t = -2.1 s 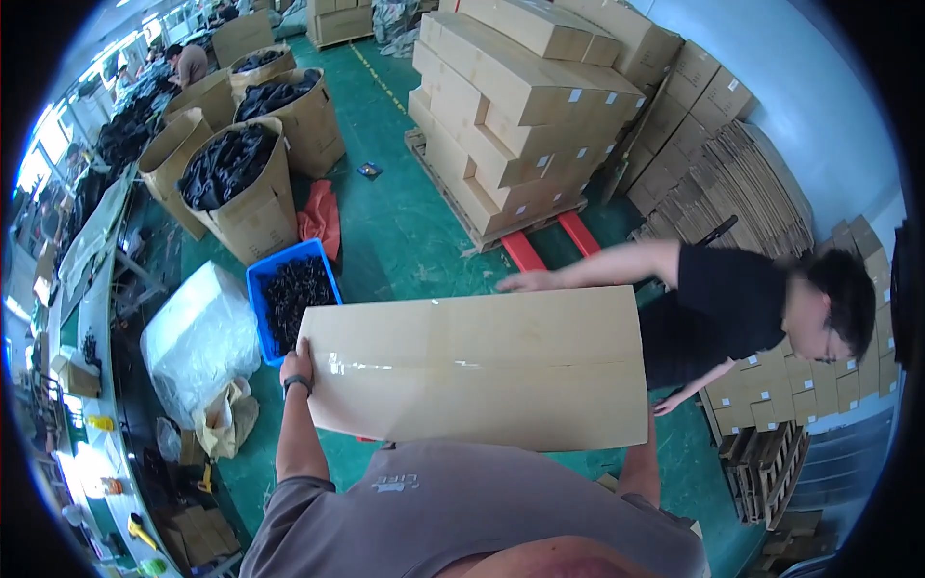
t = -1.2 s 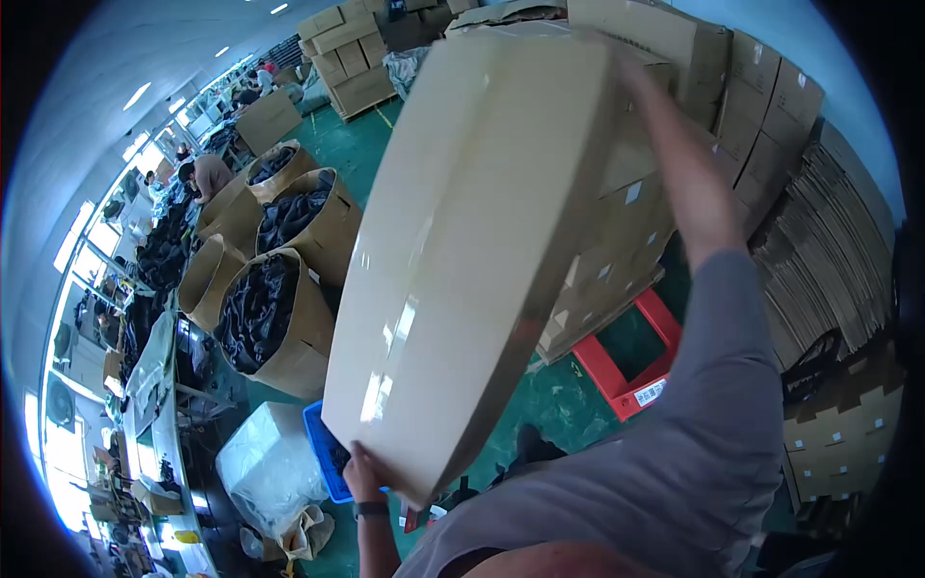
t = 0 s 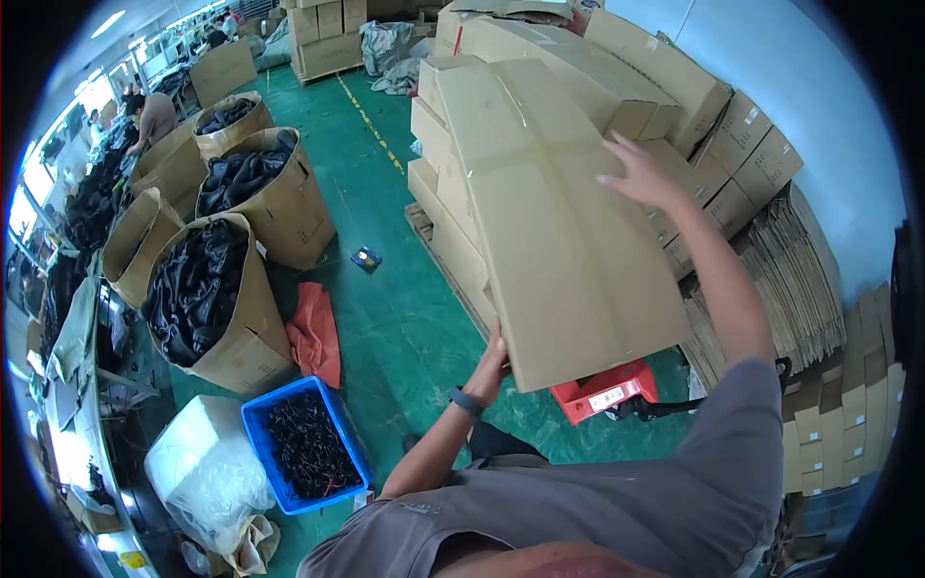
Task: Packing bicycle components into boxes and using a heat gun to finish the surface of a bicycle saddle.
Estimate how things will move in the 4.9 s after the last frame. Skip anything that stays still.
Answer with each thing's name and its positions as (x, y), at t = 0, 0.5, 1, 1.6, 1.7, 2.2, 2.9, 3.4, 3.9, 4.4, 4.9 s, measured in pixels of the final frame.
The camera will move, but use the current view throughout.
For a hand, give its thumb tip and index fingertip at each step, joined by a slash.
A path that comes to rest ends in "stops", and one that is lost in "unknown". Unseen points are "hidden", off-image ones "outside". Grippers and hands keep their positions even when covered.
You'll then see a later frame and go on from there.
sealed long cardboard box: (556, 224) (588, 177) (562, 131) (502, 77) (506, 80) (535, 66) (532, 64) (543, 74) (540, 89) hidden hidden
left hand: (507, 337)/(503, 319) (607, 299)/(576, 250) (497, 146)/(488, 153) (463, 90)/(452, 94) (464, 90)/(455, 95) (463, 88)/(471, 91) (465, 88)/(472, 92) (473, 89)/(474, 94) (520, 342)/(520, 337) outside outside
right hand: (603, 175)/(607, 141) (669, 329)/(674, 319) (650, 256)/(641, 245) (591, 169)/(588, 166) (590, 184)/(584, 176) (564, 121)/(580, 132) (516, 135)/(558, 122) (521, 132)/(563, 124) (538, 463)/(560, 471) outside outside

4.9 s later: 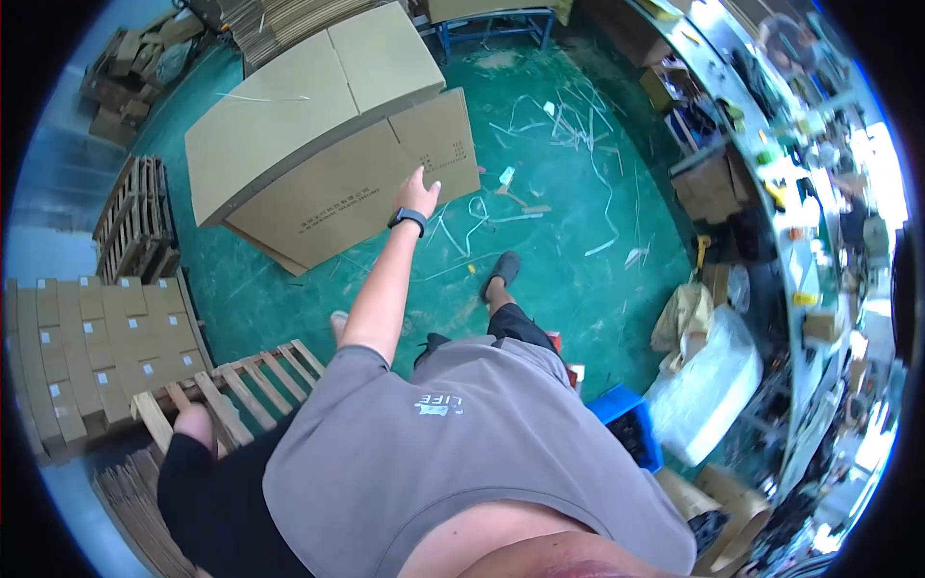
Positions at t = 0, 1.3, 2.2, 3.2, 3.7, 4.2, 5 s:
foldable long cardboard carton: (311, 104) outside outside outside outside outside outside
left hand: (439, 182)/(423, 166) (607, 40)/(582, 24) outside outside outside outside outside
right hand: (591, 404)/(588, 402) outside outside outside outside outside outside

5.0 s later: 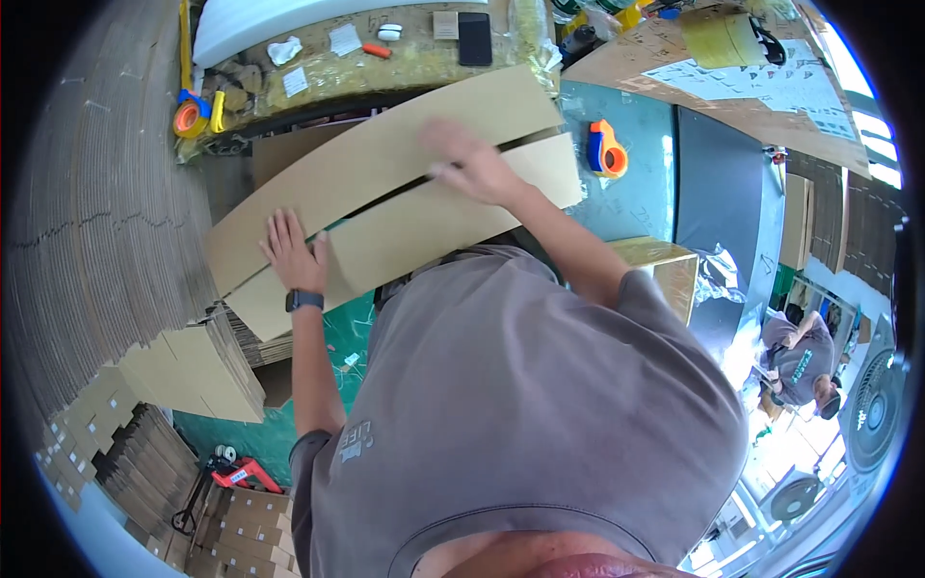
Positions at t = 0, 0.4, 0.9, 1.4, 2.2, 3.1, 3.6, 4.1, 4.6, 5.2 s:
foldable long cardboard carton: (397, 195) (408, 184) (325, 233) (325, 231) (341, 230) (337, 215) (393, 197) (399, 195) (406, 192) (373, 192)
orange and blue tape dispenser: (607, 150) (608, 143) (356, 89) (358, 179) (433, 281) (245, 280) (438, 169) (585, 132) (563, 131) (628, 162)
left hand: (315, 238)/(277, 216) (323, 227)/(298, 192) (330, 227)/(289, 171) (332, 224)/(293, 171) (334, 258)/(333, 233) (241, 275)/(247, 269) (226, 252)/(226, 277) unknown
right hand: (448, 159)/(443, 126) (604, 157)/(626, 148) (350, 62)/(363, 56) (351, 183)/(365, 162) (445, 314)/(440, 270) (252, 289)/(241, 275) (450, 181)/(428, 168) (603, 142)/(583, 126) (569, 142)/(573, 120) (587, 125)/(595, 133)

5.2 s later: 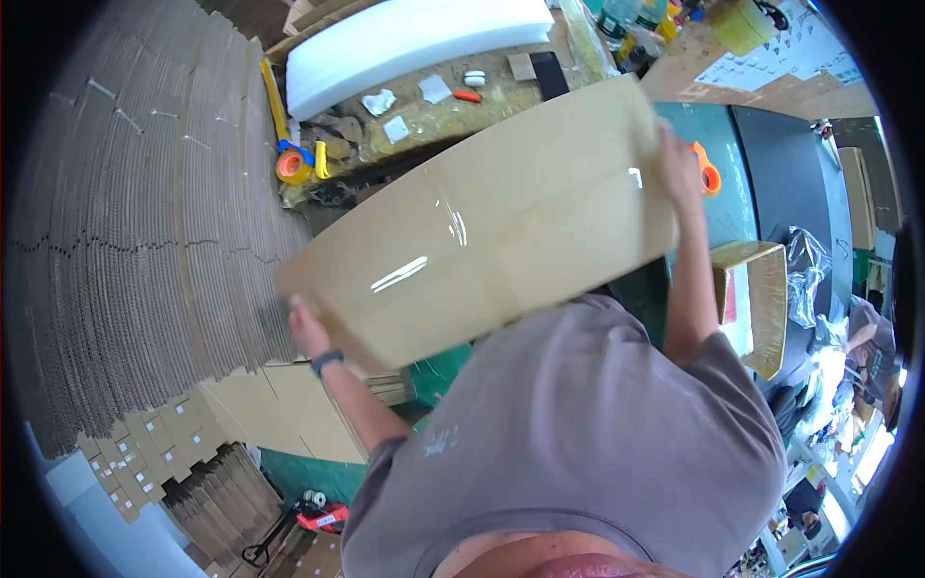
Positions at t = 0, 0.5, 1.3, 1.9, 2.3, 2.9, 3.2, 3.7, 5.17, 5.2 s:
foldable long cardboard carton: (484, 224) (472, 215) (526, 185) (513, 195) stops
black saddle in plastic bag: (804, 260) (804, 260) (804, 260) (802, 233) (788, 195) (613, 175) (426, 219) (411, 209) (401, 220) (401, 220)
black saddle in plastic bag: hidden (806, 308) (806, 308) (806, 308) (787, 309) (822, 239) (539, 190) (450, 210) (435, 218) (435, 218)
black saddle in plastic bag: hidden hidden (804, 263) (804, 263) (804, 263) (804, 263) (804, 263) hidden (639, 132) (622, 141)
left hand: (290, 305)/(298, 305) (312, 310)/(322, 301) (477, 277)/(470, 270) (787, 216)/(776, 199) (777, 206)/(773, 198) (600, 212)/(592, 200) (438, 234)/(434, 236) (430, 235)/(407, 221) (705, 181)/(684, 141) (669, 184)/(649, 152)
right hand: (665, 131)/(671, 139) (688, 209)/(668, 203) (693, 221)/(686, 217) (793, 230)/(789, 239) (800, 314)/(808, 306) (814, 274)/(813, 266) (570, 173)/(569, 166) (483, 225)/(475, 219) (733, 223)/(744, 195) (727, 223)/(732, 197)

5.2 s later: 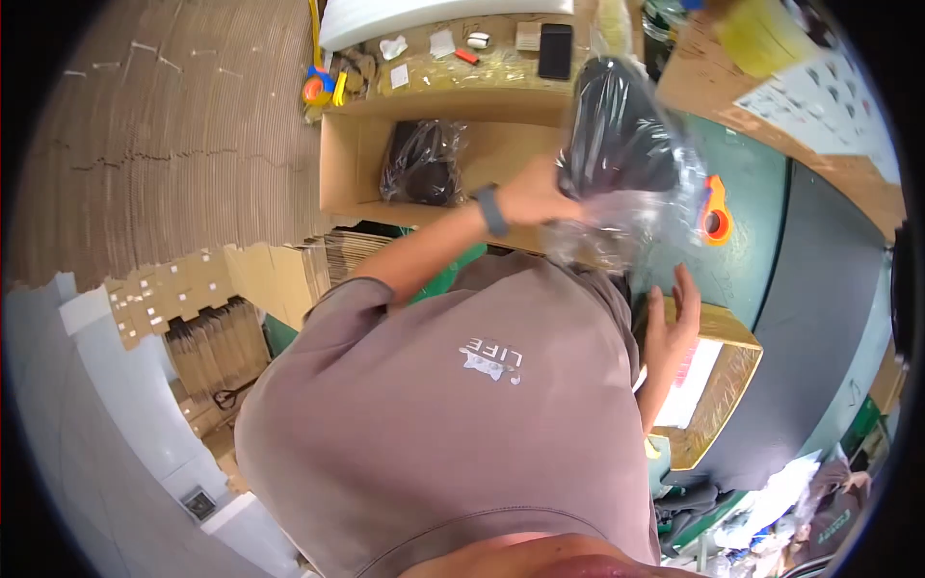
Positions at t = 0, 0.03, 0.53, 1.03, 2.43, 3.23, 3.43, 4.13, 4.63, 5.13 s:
black saddle in plastic bag: (619, 142) (595, 146) (462, 153) hidden (453, 160) stops
bunch of white paper labels: (442, 43) (442, 43) (442, 43) (446, 42) (542, 272) (567, 302) (553, 292) (573, 295) (579, 294) (552, 278)
left hand: (612, 226)/(612, 169) (569, 212)/(574, 168) (462, 157)/(453, 145) (428, 34)/(418, 35) (542, 276)/(558, 266) (563, 314)/(576, 298) (556, 306)/(569, 293) (553, 303)/(566, 284) (547, 269)/(569, 257) (531, 264)/(548, 236)
right hand: (658, 291)/(692, 267) (651, 288)/(678, 262) (540, 235)/(557, 197) (510, 268)/(538, 238) (609, 299)/(609, 288) (580, 323)/(586, 307) (606, 324)/(610, 311) (601, 302)/(602, 291) (612, 301)/(611, 285) (563, 278)/(567, 263)

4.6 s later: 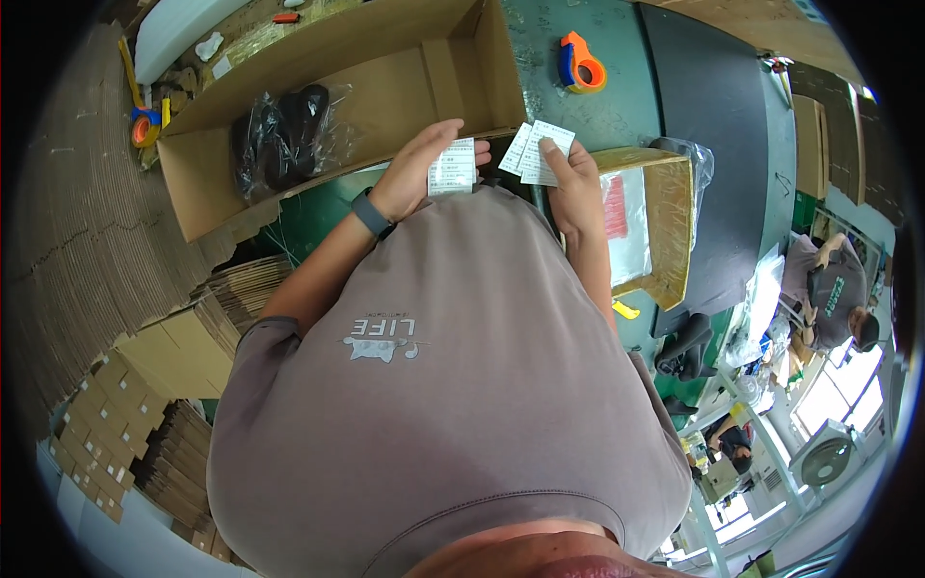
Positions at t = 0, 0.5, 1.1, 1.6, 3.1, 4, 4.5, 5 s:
black saddle in plastic bag: (692, 165) (692, 165) (692, 165) (692, 165) (692, 165) (727, 160) (396, 86) (310, 130)
bunch of white paper labels: (499, 159) (469, 157) (417, 133) (331, 139) (238, 31) stops
left hand: (457, 136)/(471, 126) (434, 147)/(438, 116) (381, 116)/(397, 93) (304, 115)/(302, 80) (554, 205)/(574, 192) (634, 235)/(630, 193) (358, 89)/(363, 62) (344, 133)/(356, 125)
right hand: (540, 141)/(530, 131) (478, 139)/(472, 129) (397, 132)/(398, 87) (302, 141)/(259, 112) (604, 255)/(611, 233) (712, 190)/(710, 196) (544, 188)/(563, 160) (492, 256)/(516, 235)

